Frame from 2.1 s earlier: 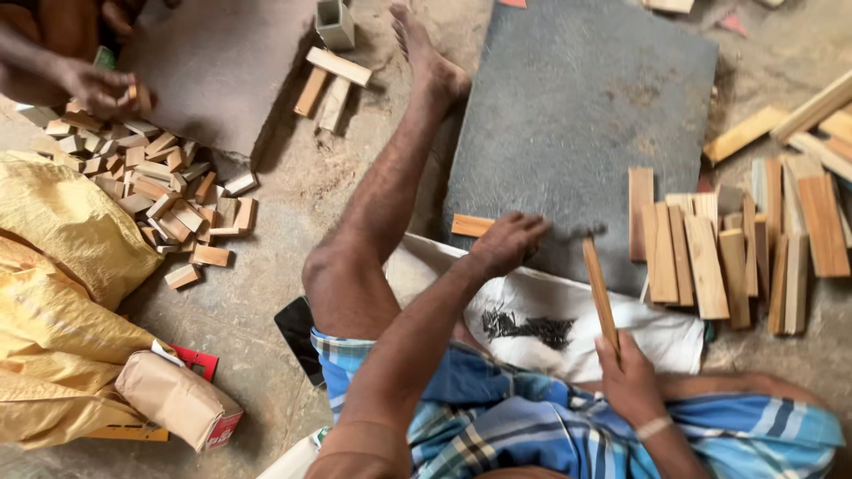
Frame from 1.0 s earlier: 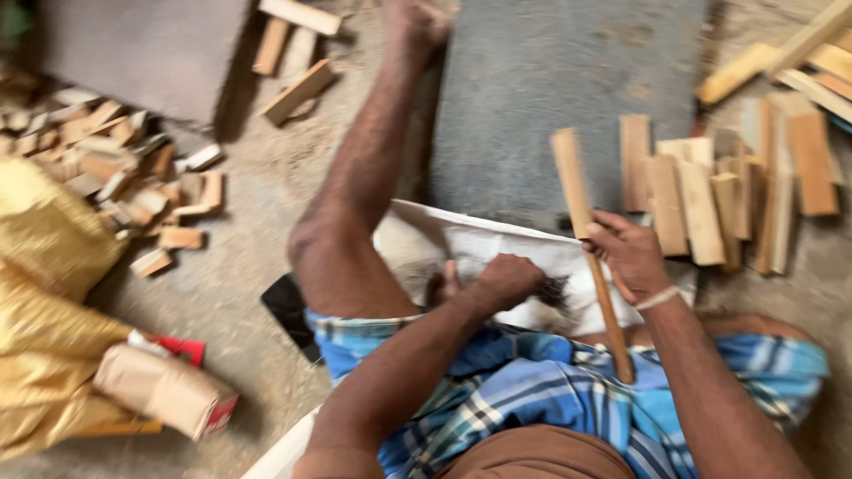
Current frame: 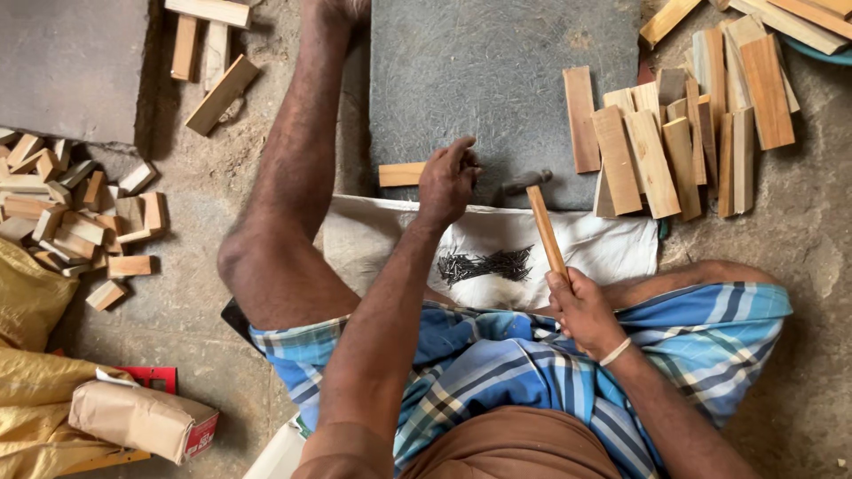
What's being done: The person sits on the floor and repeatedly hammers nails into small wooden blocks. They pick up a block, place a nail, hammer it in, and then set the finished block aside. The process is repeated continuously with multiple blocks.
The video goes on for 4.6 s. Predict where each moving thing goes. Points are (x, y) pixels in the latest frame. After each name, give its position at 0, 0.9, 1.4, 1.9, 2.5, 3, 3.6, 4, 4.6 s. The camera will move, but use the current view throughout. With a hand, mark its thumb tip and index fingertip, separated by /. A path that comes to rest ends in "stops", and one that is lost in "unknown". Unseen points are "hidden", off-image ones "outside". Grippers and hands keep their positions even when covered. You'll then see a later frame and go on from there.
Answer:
hammer with wooden handle: (547, 237) (524, 213) (572, 223) (537, 214) (553, 222) (558, 217) (553, 199) (540, 196) (559, 259)
light orange wooden block: (421, 173) (422, 174) (457, 145) (439, 171) (439, 171) (427, 171) (423, 172) (426, 170) (192, 62)
pale yellow wooden block: (616, 160) (616, 160) (616, 160) (616, 160) (616, 160) (616, 160) (616, 160) (616, 160) (594, 161)
left hand: (477, 167)/(473, 141) (445, 169)/(450, 129) (442, 139)/(415, 113) (435, 178)/(428, 162) (512, 249)/(519, 232) (483, 158)/(481, 136) (480, 163)/(471, 136) (470, 173)/(472, 135) (426, 207)/(424, 188)
right hand: (550, 275)/(548, 289) (538, 253)/(553, 236) (561, 245)/(561, 253) (533, 219)/(535, 224) (546, 259)/(545, 263) (553, 253)/(549, 262) (562, 248)/(576, 229) (550, 250)/(565, 233) (618, 206)/(619, 186)

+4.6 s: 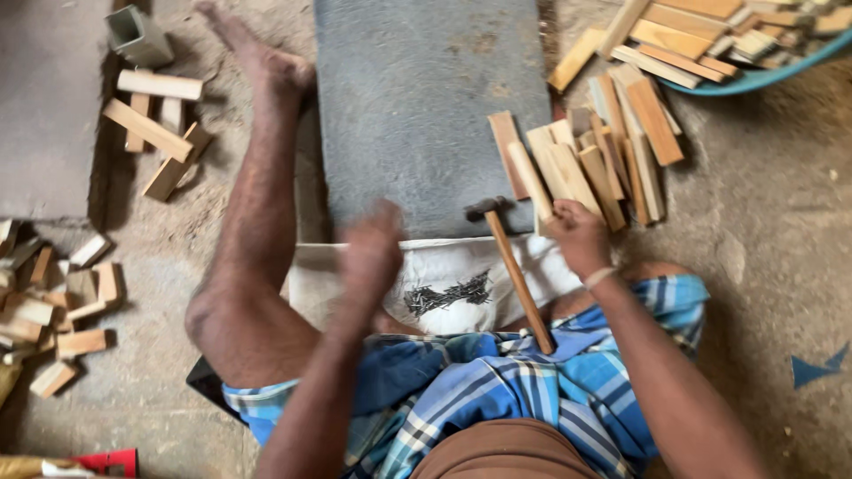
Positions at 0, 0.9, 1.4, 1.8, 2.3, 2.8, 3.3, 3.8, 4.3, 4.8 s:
hammer with wooden handle: (515, 273) (510, 255) (512, 257) (510, 257) (507, 230) (538, 220) (513, 227) (498, 247) (502, 239) (503, 240)
pale yellow wooden block: (531, 184) (399, 202) (400, 201) (400, 200) (396, 201) (397, 199) (392, 201) (399, 213) stops
left hand: (389, 239)/(385, 222) (453, 266)/(458, 254) (433, 201)/(430, 188) (435, 191)/(435, 175) (442, 199)/(435, 182) (444, 209)/(427, 169) (443, 199)/(443, 173) (434, 254)/(437, 244) (461, 279)/(469, 270) (431, 218)/(433, 213)
right hand: (557, 218)/(555, 201) (508, 288)/(518, 267) (523, 286)/(510, 282) (520, 282)/(504, 283) (517, 273)/(524, 271) (536, 266)/(547, 249) (522, 270)/(534, 270) (508, 281)/(515, 295) stops

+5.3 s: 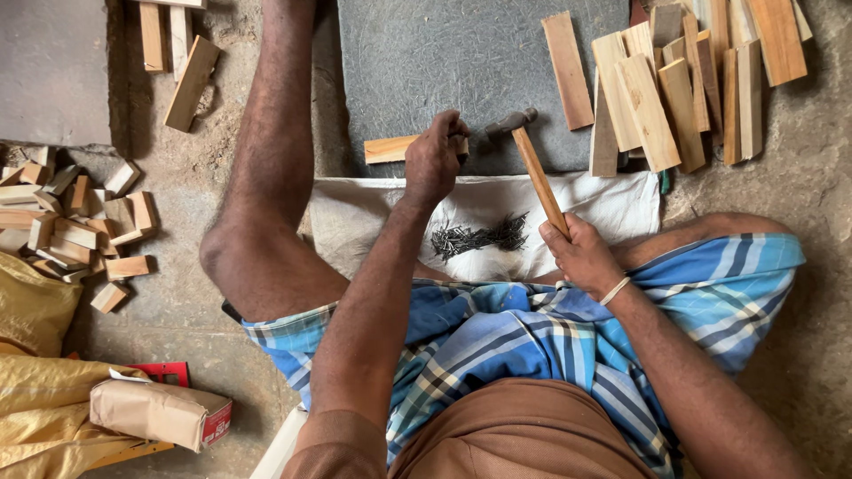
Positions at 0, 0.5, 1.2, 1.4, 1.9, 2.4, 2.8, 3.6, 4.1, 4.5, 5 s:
hammer with wooden handle: (541, 184) (521, 178) (528, 194) (538, 221) (538, 221) (536, 218) (535, 211) (552, 166) (542, 175) (555, 182) (544, 185)
pale yellow wooden block: (410, 148) (410, 148) (378, 135) (193, 46) (148, 40) (148, 40) (148, 40) hidden hidden hidden hidden
pinkish-brown wooden block: (567, 71) (567, 71) (567, 71) (567, 71) (543, 74) (412, 143) (407, 145) (407, 144) (407, 146) (434, 143) (419, 148)
left hand: (457, 132)/(456, 116) (456, 132)/(456, 118) (409, 127)/(436, 106) (310, 93)/(295, 56) (478, 241)/(478, 241) (439, 173)/(450, 162) (444, 137)/(448, 124) (462, 142)/(447, 107) (466, 144)/(465, 107) (401, 140)/(375, 122) (513, 238)/(516, 230)
right hand: (541, 226)/(549, 240) (541, 229)/(558, 222) (546, 238)/(556, 237) (558, 148)/(581, 116) (576, 108)/(572, 89) (503, 181)/(506, 148) (539, 249)/(530, 241) (557, 225)/(572, 209) (551, 230)/(565, 225) (558, 231)/(558, 245) (551, 231)/(551, 243)

